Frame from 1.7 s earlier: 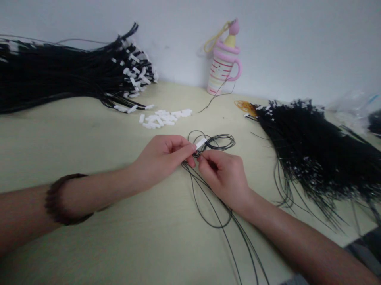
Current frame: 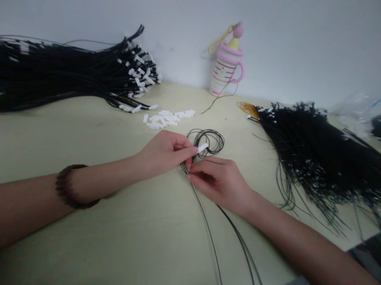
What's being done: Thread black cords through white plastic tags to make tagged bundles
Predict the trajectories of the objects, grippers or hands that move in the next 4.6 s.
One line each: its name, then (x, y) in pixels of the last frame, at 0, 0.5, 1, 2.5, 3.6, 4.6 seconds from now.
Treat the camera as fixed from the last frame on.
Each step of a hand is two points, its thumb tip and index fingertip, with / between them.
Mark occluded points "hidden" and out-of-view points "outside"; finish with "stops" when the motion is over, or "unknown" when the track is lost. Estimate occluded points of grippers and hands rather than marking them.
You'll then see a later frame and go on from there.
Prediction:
black cord bundle with white tags: (201, 151) (198, 147) (197, 143) (196, 142) (205, 148) (201, 149)
left hand: (200, 150)/(194, 163) (197, 144)/(193, 156) (196, 140)/(193, 152) (192, 138)/(191, 147) (202, 150)/(198, 161) (196, 153)/(190, 162)
right hand: (193, 177)/(191, 177) (208, 168)/(201, 159) (295, 106)/(287, 104) (213, 161)/(213, 173) (205, 160)/(199, 168) (220, 153)/(216, 152)

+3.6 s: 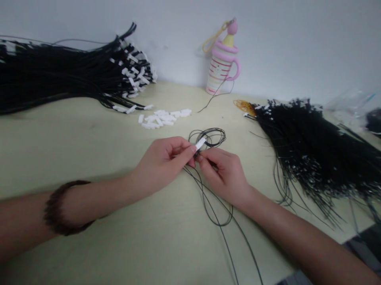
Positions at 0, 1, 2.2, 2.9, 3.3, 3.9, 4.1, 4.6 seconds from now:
black cord bundle with white tags: (201, 147) (198, 148) (193, 140) (192, 140) (193, 143) (196, 144) stops
left hand: (198, 149)/(195, 160) (192, 152)/(187, 162) (189, 139)/(186, 149) (189, 138)/(187, 147) (190, 139)/(189, 148) (193, 142)/(192, 154) stops
right hand: (202, 159)/(196, 167) (216, 151)/(212, 150) (268, 126)/(263, 139) (280, 106)/(281, 102) (199, 155)/(197, 160) (197, 154)/(197, 156) (198, 152)/(199, 155) (201, 152)/(199, 155)

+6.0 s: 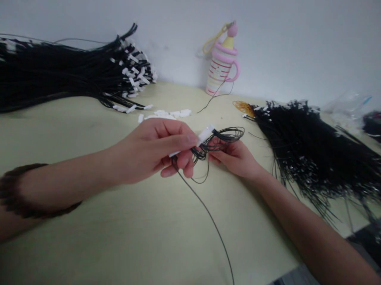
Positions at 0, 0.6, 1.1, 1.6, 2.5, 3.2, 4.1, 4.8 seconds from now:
black cord bundle with white tags: (206, 143) (194, 139) (183, 129) (182, 131) (200, 148) (199, 149) (200, 149) (202, 147)
left hand: (198, 141)/(188, 153) (188, 145)/(182, 154) (180, 131)/(178, 139) (182, 135)/(178, 144) (194, 147)/(186, 160) (192, 147)/(188, 162) (194, 146)/(190, 163) (197, 148)/(194, 164)
right hand: (209, 151)/(208, 151) (226, 148)/(225, 145) (199, 281)/(186, 271) outside (205, 159)/(204, 167) (206, 158)/(206, 160) (203, 159)/(205, 163) (204, 159)/(203, 161)

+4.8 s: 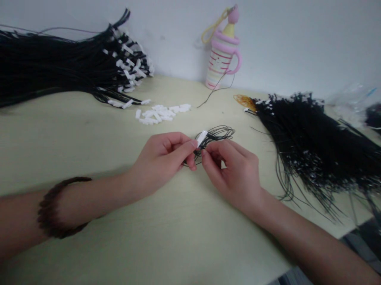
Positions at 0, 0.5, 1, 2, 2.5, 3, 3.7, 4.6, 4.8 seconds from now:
black cord bundle with white tags: (204, 142) (204, 142) (205, 142) (221, 136) (193, 147) (131, 102) (201, 174) (219, 195) (220, 196)
left hand: (199, 143)/(196, 160) (199, 142)/(196, 157) (200, 144)/(197, 159) (203, 133)/(185, 159) (188, 169)/(181, 173) outside (202, 114)/(207, 122) (219, 147)/(227, 148) (219, 149)/(227, 150)
right hand: (206, 154)/(206, 157) (206, 154)/(204, 157) (205, 154)/(202, 157) (220, 139)/(219, 135) (196, 180)/(197, 174) (196, 187)/(206, 184) (223, 136)/(214, 158) (229, 158)/(225, 168) (229, 159)/(223, 166)

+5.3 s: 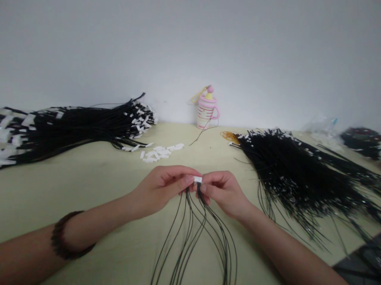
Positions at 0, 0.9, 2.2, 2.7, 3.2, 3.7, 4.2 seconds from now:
right hand: (198, 188)/(194, 192) (201, 189)/(201, 194) (200, 190)/(199, 197) (198, 188)/(196, 190) (198, 185)/(195, 190) (198, 193)/(200, 196) (204, 195)/(204, 193)

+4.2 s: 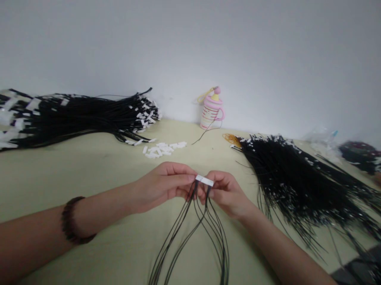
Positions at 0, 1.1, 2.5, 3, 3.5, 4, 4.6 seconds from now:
left hand: (197, 180)/(203, 185) (199, 182)/(200, 190) (193, 196)/(191, 195) (197, 194)/(195, 188) (203, 193)/(195, 195) (209, 194)/(201, 200) (207, 196)/(206, 197)
right hand: (207, 195)/(207, 193) (203, 193)/(211, 192) (202, 206)/(206, 198) (195, 208)/(199, 194) (190, 198)/(184, 206) (187, 209)/(183, 211) (182, 211)/(159, 223)

